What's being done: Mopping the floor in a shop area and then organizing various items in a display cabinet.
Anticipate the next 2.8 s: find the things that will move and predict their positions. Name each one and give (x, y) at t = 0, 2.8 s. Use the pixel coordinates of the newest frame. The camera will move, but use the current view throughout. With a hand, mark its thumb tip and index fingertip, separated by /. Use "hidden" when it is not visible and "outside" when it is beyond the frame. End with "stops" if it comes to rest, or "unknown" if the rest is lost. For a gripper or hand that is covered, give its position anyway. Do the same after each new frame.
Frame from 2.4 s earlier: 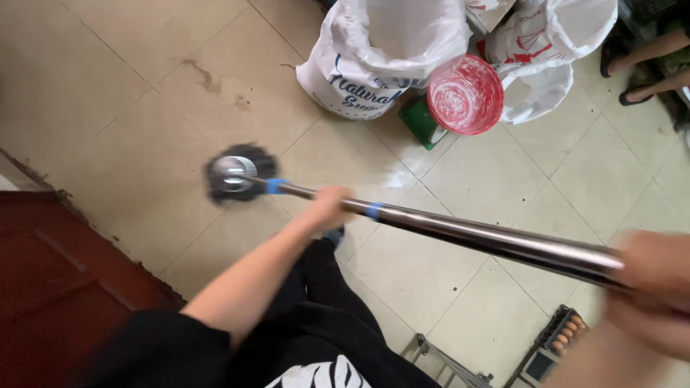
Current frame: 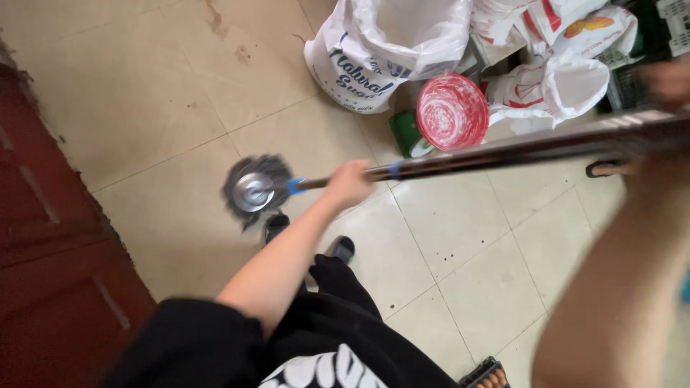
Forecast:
spin mop with steel handle: (395, 171) (558, 296)
left hand: (365, 184)/(369, 184) (481, 276)/(473, 273)
right hand: (603, 151)/(657, 89) outside

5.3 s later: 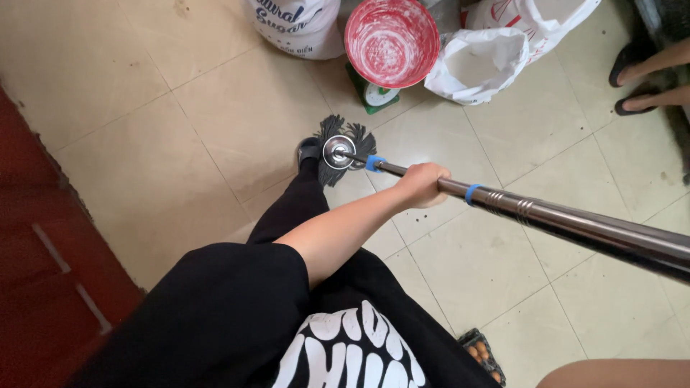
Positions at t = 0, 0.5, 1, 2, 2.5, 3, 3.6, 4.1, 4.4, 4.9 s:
spin mop with steel handle: (470, 194) (460, 208) (314, 194) (379, 165) (245, 156) (24, 217) (6, 228) (223, 166) (295, 192) outside
left hand: (446, 193)/(447, 190) (435, 204)/(438, 203) (316, 196)/(314, 189) (369, 166)/(371, 157) (224, 178)/(226, 173) (128, 197)/(128, 195) (123, 212)/(120, 209) (198, 180)/(201, 181) (298, 180)/(307, 185) (507, 325)/(536, 302)

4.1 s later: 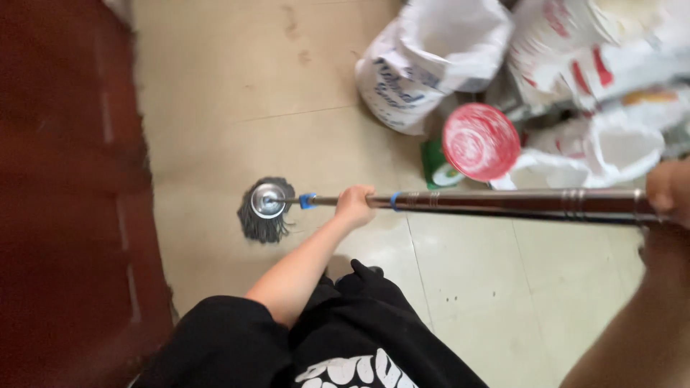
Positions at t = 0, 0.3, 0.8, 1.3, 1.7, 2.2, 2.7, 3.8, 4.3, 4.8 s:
spin mop with steel handle: (396, 202) (517, 248) outside outside outside outside outside hidden hidden hidden
left hand: (366, 206)/(373, 208) (458, 233)/(464, 240) outside outside outside outside outside outside outside outside

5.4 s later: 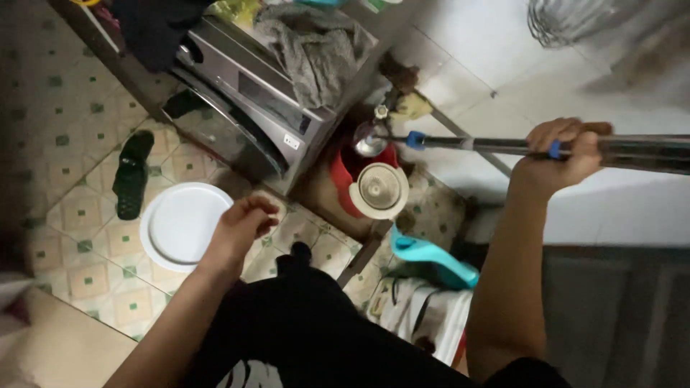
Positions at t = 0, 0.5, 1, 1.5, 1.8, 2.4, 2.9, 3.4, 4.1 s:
spin mop with steel handle: (523, 148) (463, 84) (462, 21) hidden hidden hidden hidden hidden hidden
left hand: (261, 212)/(272, 205) (294, 199)/(297, 188) (292, 227)/(294, 217) outside outside unknown
right hand: (593, 131)/(575, 138) (457, 68)/(468, 80) (355, 171)/(354, 166) outside outside unknown

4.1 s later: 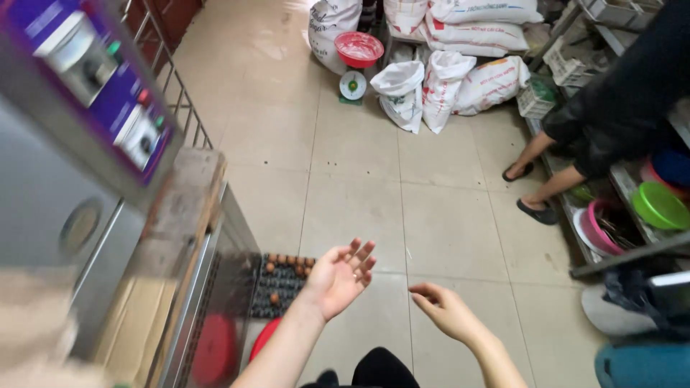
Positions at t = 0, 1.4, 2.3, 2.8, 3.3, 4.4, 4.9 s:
left hand: (345, 251)/(356, 242) outside outside outside outside outside outside
right hand: (417, 298)/(412, 295) outside outside outside outside outside outside

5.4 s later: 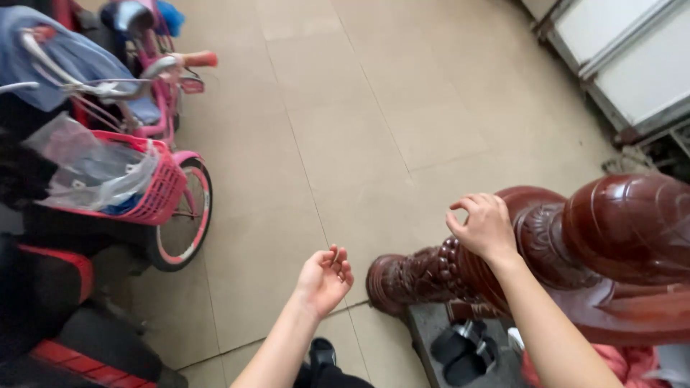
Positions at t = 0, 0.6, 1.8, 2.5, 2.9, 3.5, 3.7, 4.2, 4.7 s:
left hand: (331, 255)/(333, 248) (378, 265)/(382, 257) (401, 236)/(407, 232) (351, 79)/(357, 76) outside outside outside outside outside
right hand: (450, 216)/(454, 213) (449, 212)/(455, 212) (456, 202)/(460, 207) (338, 54)/(337, 46) outside outside outside outside outside

